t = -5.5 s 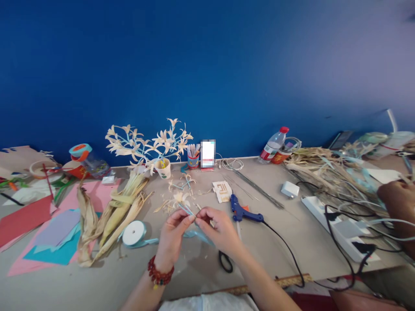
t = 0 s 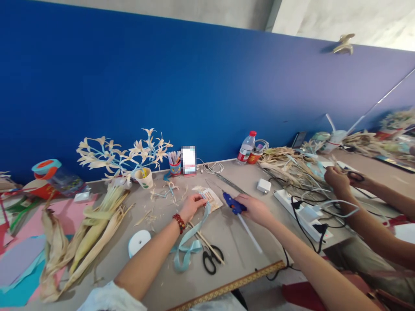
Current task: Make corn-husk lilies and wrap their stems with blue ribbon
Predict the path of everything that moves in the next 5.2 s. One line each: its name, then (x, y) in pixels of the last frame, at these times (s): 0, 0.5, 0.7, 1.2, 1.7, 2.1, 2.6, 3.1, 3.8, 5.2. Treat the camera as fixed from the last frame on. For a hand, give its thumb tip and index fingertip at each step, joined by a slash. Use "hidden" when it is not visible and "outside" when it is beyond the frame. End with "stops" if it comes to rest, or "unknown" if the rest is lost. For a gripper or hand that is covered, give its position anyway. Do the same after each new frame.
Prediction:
corn-husk lily on wire stem: (202, 194) (183, 196) (169, 202) (167, 203) (168, 203) (168, 203) (167, 203) (166, 202) (163, 204) (142, 204)
light blue ribbon: (187, 242) (181, 241) (175, 242) (170, 244) (170, 245) (171, 244) (169, 246) (169, 245) (169, 244) (162, 245)
blue hot glue gun: (234, 205) (241, 218) (219, 228) (206, 235) (206, 234) (209, 235) (210, 237) (211, 237) (209, 235) (192, 217)
left hand: (209, 199)/(208, 201) (194, 206)/(194, 207) (181, 212)/(182, 212) (178, 215)/(179, 216) (178, 215)/(179, 215) (179, 215)/(180, 216) (179, 215)/(180, 216) (177, 214)/(178, 215) (175, 215)/(176, 216) (158, 212)/(157, 213)
right hand: (240, 207)/(235, 204) (237, 225)/(233, 219) (219, 236)/(217, 233) (207, 242)/(209, 239) (207, 241)/(211, 239) (210, 241)/(213, 239) (212, 243)/(215, 242) (212, 243)/(216, 242) (213, 241)/(215, 240) (179, 273)/(167, 260)

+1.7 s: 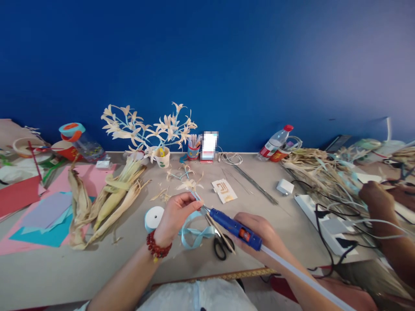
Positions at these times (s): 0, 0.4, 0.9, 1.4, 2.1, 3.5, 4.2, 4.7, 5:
corn-husk lily on wire stem: (192, 187) (192, 188) (192, 187) (191, 186) (188, 188) (166, 184) (156, 184) (160, 193) (161, 192)
light blue ribbon: (193, 230) (193, 229) (192, 231) (192, 229) (192, 229) (184, 228) (196, 229) (216, 222) (215, 235)
blue hot glue gun: (237, 230) (238, 230) (239, 232) (240, 233) (237, 230) (240, 214) stops
left hand: (203, 202)/(202, 202) (204, 202)/(204, 203) (204, 202)/(204, 203) (202, 201)/(202, 202) (200, 202)/(200, 202) (182, 195)/(180, 196) (172, 193)/(171, 190) (176, 207)/(175, 207) unknown
right hand: (232, 234)/(235, 233) (234, 235)/(236, 233) (236, 237)/(238, 236) (236, 237)/(239, 237) (236, 235)/(238, 234) (205, 261)/(195, 247) (213, 274)/(199, 264) (254, 237)/(246, 231) (257, 238)/(252, 238)

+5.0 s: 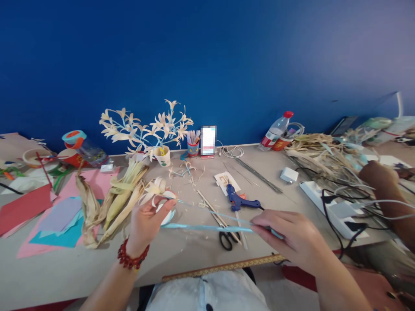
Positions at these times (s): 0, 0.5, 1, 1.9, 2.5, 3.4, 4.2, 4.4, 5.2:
corn-husk lily on wire stem: (161, 189) (162, 188) (167, 192) (174, 194) (176, 196) (178, 191) stops
light blue ribbon: (217, 226) (208, 211) (186, 219) (191, 220) (191, 224) (197, 230) (200, 235) (200, 235) (198, 225)
right hand: (258, 226)/(253, 226) (235, 203)/(236, 208) (187, 219)/(191, 217) (190, 214)/(194, 214) (189, 216)/(194, 216) (191, 216)/(188, 221) (194, 220)/(191, 227) (194, 220)/(191, 229) (200, 219)/(195, 230)

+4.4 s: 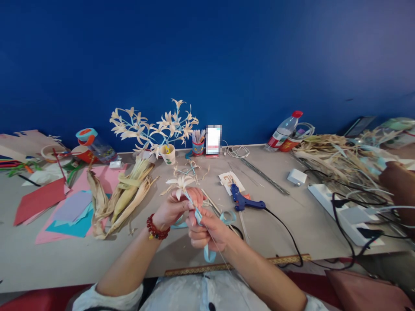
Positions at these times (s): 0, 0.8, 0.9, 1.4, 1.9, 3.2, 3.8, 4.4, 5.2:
corn-husk lily on wire stem: (184, 187) (184, 187) (184, 186) (173, 176) (160, 173) (184, 175) (182, 176) (182, 177) (190, 172)
light blue ribbon: (202, 230) (201, 220) (202, 222) (195, 219) (198, 225) (197, 207) (196, 209) (192, 217) (191, 237)
left hand: (195, 204)/(193, 209) (200, 202)/(197, 207) (200, 201)/(197, 206) (188, 189)/(188, 192) (172, 180)/(173, 181) (191, 190)/(192, 190) (191, 191)/(191, 191) (188, 193)/(187, 195) (191, 193)/(195, 182)
right hand: (197, 216)/(194, 224) (203, 214)/(198, 225) (204, 213)/(197, 224) (208, 204)/(189, 212) (222, 273)/(209, 273) (190, 199)/(198, 197) (193, 198)/(199, 199) (192, 200)/(192, 200) (196, 195)/(198, 197)

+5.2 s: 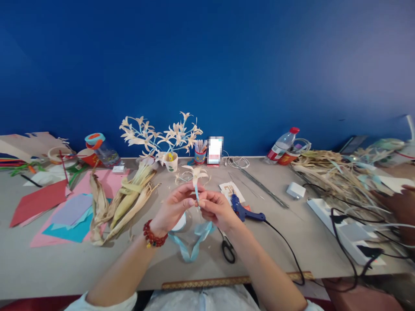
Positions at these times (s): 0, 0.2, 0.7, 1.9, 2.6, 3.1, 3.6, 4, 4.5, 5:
corn-husk lily on wire stem: (195, 179) (196, 177) (191, 178) (196, 187) (264, 169) (238, 174) (203, 187) (189, 193) (187, 193) (184, 193)
light blue ribbon: (195, 243) (195, 241) (195, 241) (194, 251) (199, 243) (196, 245) (193, 248) (193, 244) stops
white spool of blue ribbon: (180, 222) (180, 222) (180, 222) (180, 222) (180, 222) (158, 229) (150, 226) stops
left hand: (195, 199)/(199, 189) (198, 201)/(196, 192) (194, 199)/(193, 194) (198, 220)/(198, 216) (163, 229)/(163, 236) (167, 218)/(168, 220) (193, 213)/(197, 209) (191, 215)/(191, 212) stops
right hand: (200, 201)/(201, 204) (199, 197)/(200, 201) (199, 199)/(196, 200) (199, 210)/(200, 213) (253, 189)/(252, 190) (234, 197)/(233, 198) (205, 210)/(205, 214) (194, 218)/(195, 221) stops

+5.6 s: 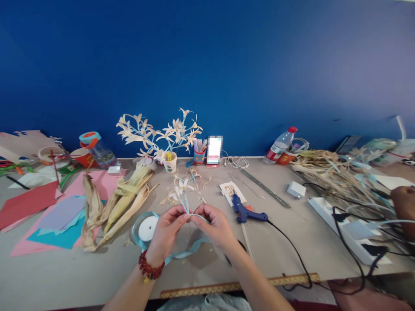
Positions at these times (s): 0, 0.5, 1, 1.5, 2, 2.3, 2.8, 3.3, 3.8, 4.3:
corn-husk lily on wire stem: (183, 191) (181, 190) (162, 203) (167, 200) (178, 204) (177, 200) (176, 197) stops
light blue ribbon: (193, 246) (193, 246) (194, 239) (194, 234) (199, 245) (198, 246) (197, 244) (198, 239) (197, 237) (192, 235)
small corn-husk bud sprig: (204, 181) (204, 181) (193, 180) (186, 176) (195, 197) (192, 202) (190, 200) (184, 200) (181, 197) (180, 199)
left hand: (189, 215)/(188, 211) (186, 214)/(185, 211) (173, 229)/(175, 229) (177, 224)/(176, 222) (189, 226)/(187, 225) (188, 221)/(185, 218) (187, 217)/(185, 212) stops
right hand: (192, 217)/(196, 220) (192, 218)/(195, 222) (189, 183)/(190, 187) (186, 184)/(187, 187) (196, 210)/(200, 211) (194, 214)/(196, 215) (191, 210)/(195, 214) (195, 210)/(195, 211) (202, 210)/(199, 210) (188, 224)/(189, 216)

